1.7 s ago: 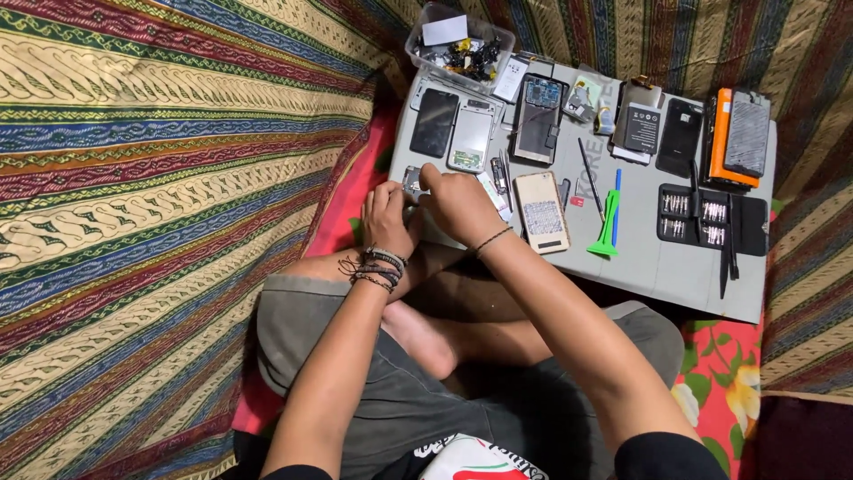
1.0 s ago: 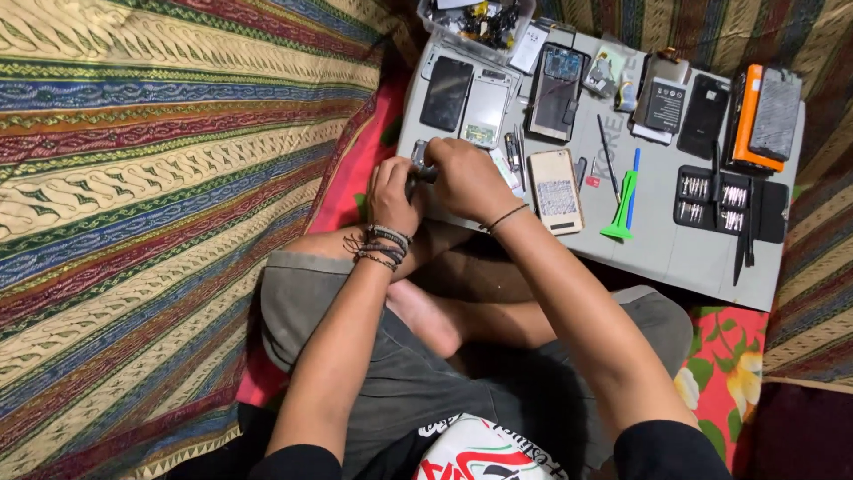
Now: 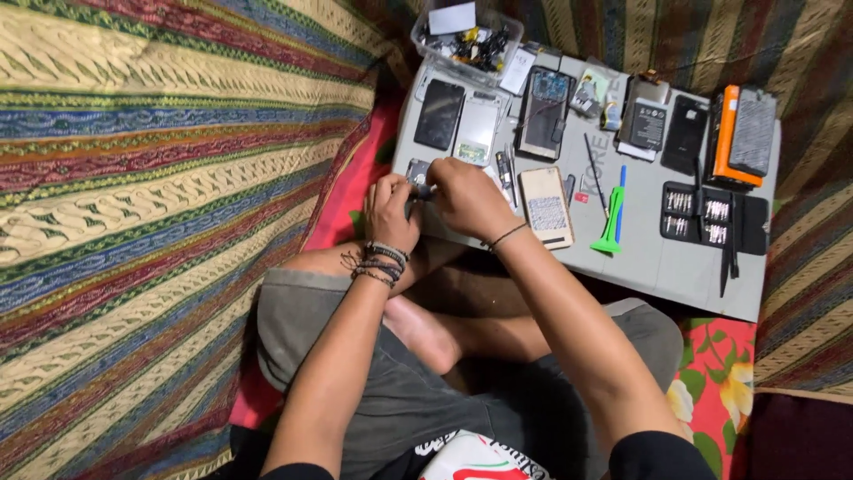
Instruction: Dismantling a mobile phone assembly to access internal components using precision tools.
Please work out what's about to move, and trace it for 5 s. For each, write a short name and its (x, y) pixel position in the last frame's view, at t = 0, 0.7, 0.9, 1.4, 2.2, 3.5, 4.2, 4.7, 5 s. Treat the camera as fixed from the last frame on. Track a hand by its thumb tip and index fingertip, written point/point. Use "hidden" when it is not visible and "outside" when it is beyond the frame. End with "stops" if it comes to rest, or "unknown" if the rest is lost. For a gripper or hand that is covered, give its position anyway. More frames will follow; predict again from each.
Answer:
small precision screwdriver: (428, 189) (428, 190) (429, 193) (431, 193) (446, 191) (498, 181) (483, 176) (448, 176) (441, 173)
left hand: (420, 201)/(414, 197) (425, 201)/(414, 199) (425, 202)/(416, 197) (422, 206)/(420, 196) (425, 195)/(420, 196) (445, 194)/(442, 191) (408, 184)/(414, 169) (410, 193)/(406, 167) (409, 195)/(405, 173)
right hand: (440, 190)/(435, 183) (435, 193)/(431, 187) (434, 195)/(435, 185) (439, 195)/(439, 182) (453, 190)/(452, 179) (501, 199)/(493, 194) (491, 191)/(486, 179) (455, 182)/(449, 180) (446, 174)/(440, 171)

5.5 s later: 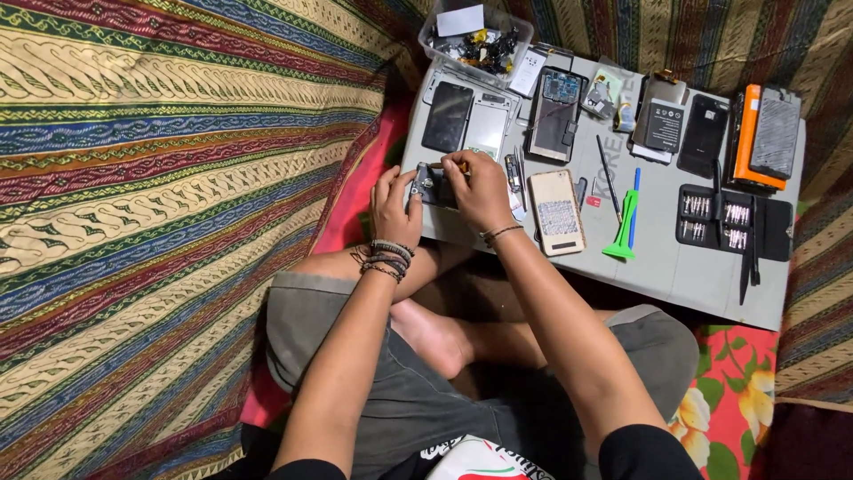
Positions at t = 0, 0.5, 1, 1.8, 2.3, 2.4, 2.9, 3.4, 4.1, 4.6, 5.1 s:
small precision screwdriver: (452, 167) (427, 164) (431, 156) hidden hidden hidden hidden hidden hidden (431, 146) (438, 155)
right hand: (448, 163)/(445, 164) (435, 150)/(448, 157) (437, 154)/(437, 146) (423, 145)/(424, 139) (421, 150)/(418, 141) (415, 157)/(424, 138) (427, 150)/(425, 141) (430, 149)/(431, 143) (426, 153)/(434, 145) (436, 151)/(438, 143) (442, 153)/(445, 146)

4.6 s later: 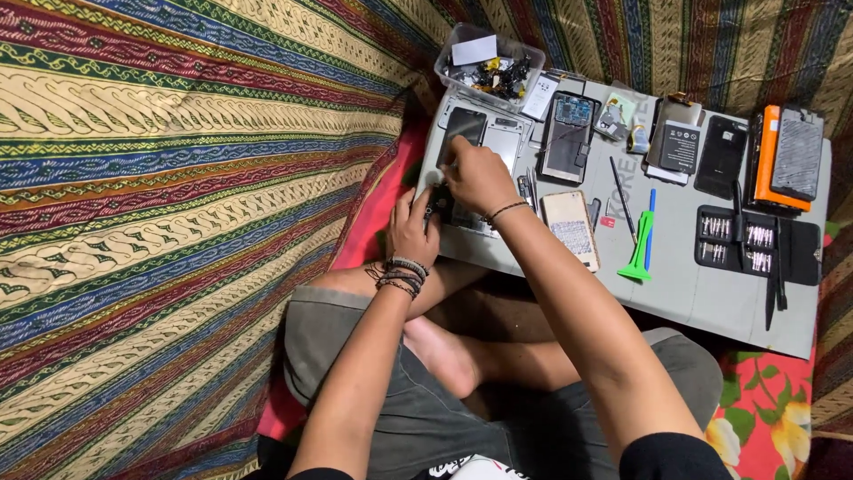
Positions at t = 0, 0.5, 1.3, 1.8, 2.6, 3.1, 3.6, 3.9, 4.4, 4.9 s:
small precision screwdriver: (445, 167) (452, 175) (462, 179) (471, 196) (478, 203) (509, 185) (516, 186) stops
left hand: (437, 215)/(432, 189) (436, 218)/(433, 186) (437, 217)/(431, 189) (442, 211)/(439, 198) (442, 212)/(439, 214) (454, 213)/(452, 213) (472, 210)/(467, 204) stops
right hand: (450, 171)/(452, 163) (455, 173)/(459, 167) (472, 179)/(472, 167) (476, 198)/(474, 184) (478, 202)/(479, 192) (504, 208)/(496, 196) (507, 207)/(503, 197) stops

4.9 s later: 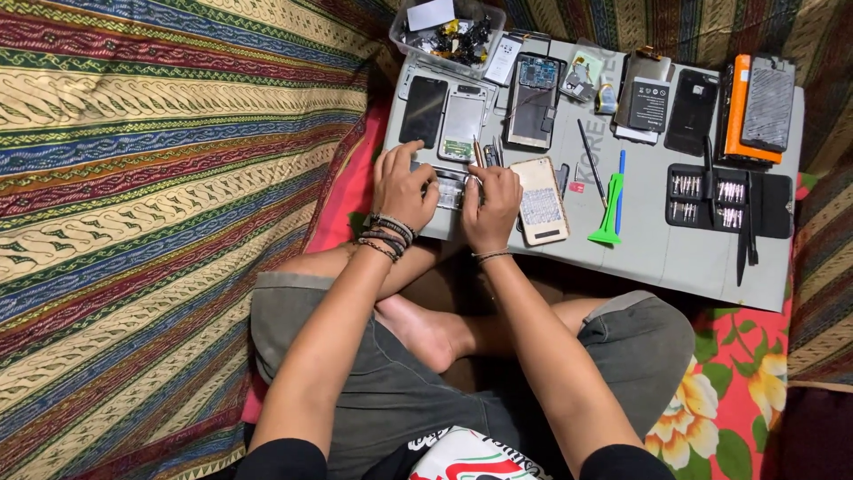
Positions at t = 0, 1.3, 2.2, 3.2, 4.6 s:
small precision screwdriver: (478, 153) (478, 154) (478, 156) (440, 163) hidden
left hand: (435, 183)/(429, 179) (433, 187)/(433, 183) (417, 180)/(419, 172) (404, 198)/(386, 168) (408, 199)/(390, 173)
right hand: (471, 178)/(467, 169) (471, 177)/(467, 169) (473, 180)/(468, 171) (430, 162)/(433, 156) (398, 133)/(402, 133)

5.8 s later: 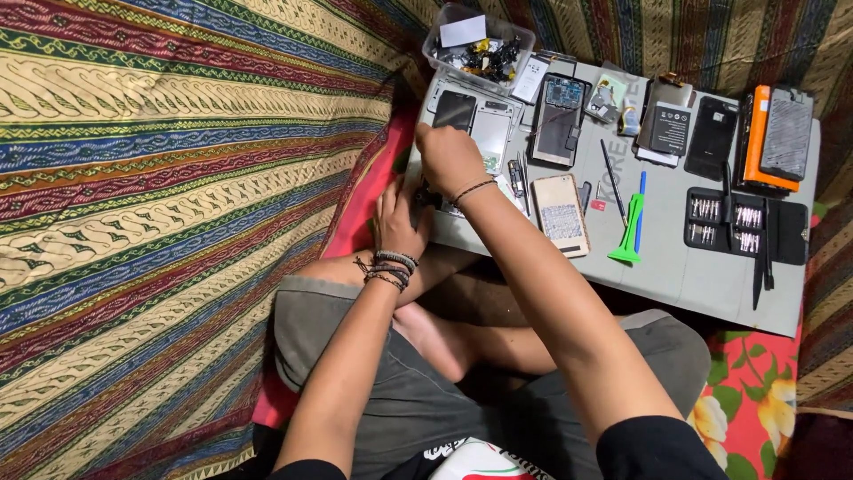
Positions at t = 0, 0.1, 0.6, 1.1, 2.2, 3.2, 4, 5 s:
small precision screwdriver: hidden hidden hidden hidden (434, 163) (468, 198) (508, 177) (467, 200)
left hand: (433, 208)/(418, 182) (433, 209)/(417, 181) (433, 207)/(416, 181) (434, 208)/(417, 187) (433, 207)/(419, 182) (434, 201)/(435, 196) (455, 194)/(453, 190) (422, 211)/(417, 191)
right hand: (429, 149)/(426, 145) (421, 153)/(417, 147) (424, 153)/(420, 146) (433, 160)/(425, 148) (441, 156)/(439, 146) (471, 195)/(470, 188) (513, 197)/(500, 189) (479, 209)/(471, 201)

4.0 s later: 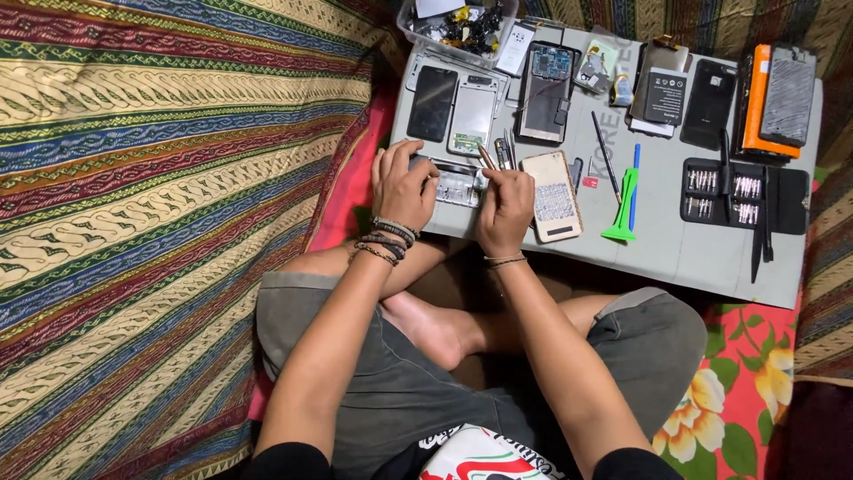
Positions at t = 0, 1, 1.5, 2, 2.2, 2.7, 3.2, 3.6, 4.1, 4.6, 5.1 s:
small precision screwdriver: (488, 160) (445, 186) (431, 194) (423, 189) (416, 179) (411, 179) (404, 176) (404, 179) (406, 176) (405, 178) (418, 178)
left hand: (435, 179)/(432, 176) (402, 198)/(395, 178) (404, 198)/(393, 181) (404, 198)/(392, 179) (404, 198)/(396, 181) stops
right hand: (495, 180)/(480, 173) (459, 196)/(450, 187) (440, 200)/(432, 195) (436, 190)/(434, 188) (427, 180)/(431, 182) (422, 178)/(433, 179) (418, 164)/(418, 163) (412, 164)/(409, 161) (416, 168)/(412, 165) (415, 170)/(412, 163) (430, 181)/(427, 169)

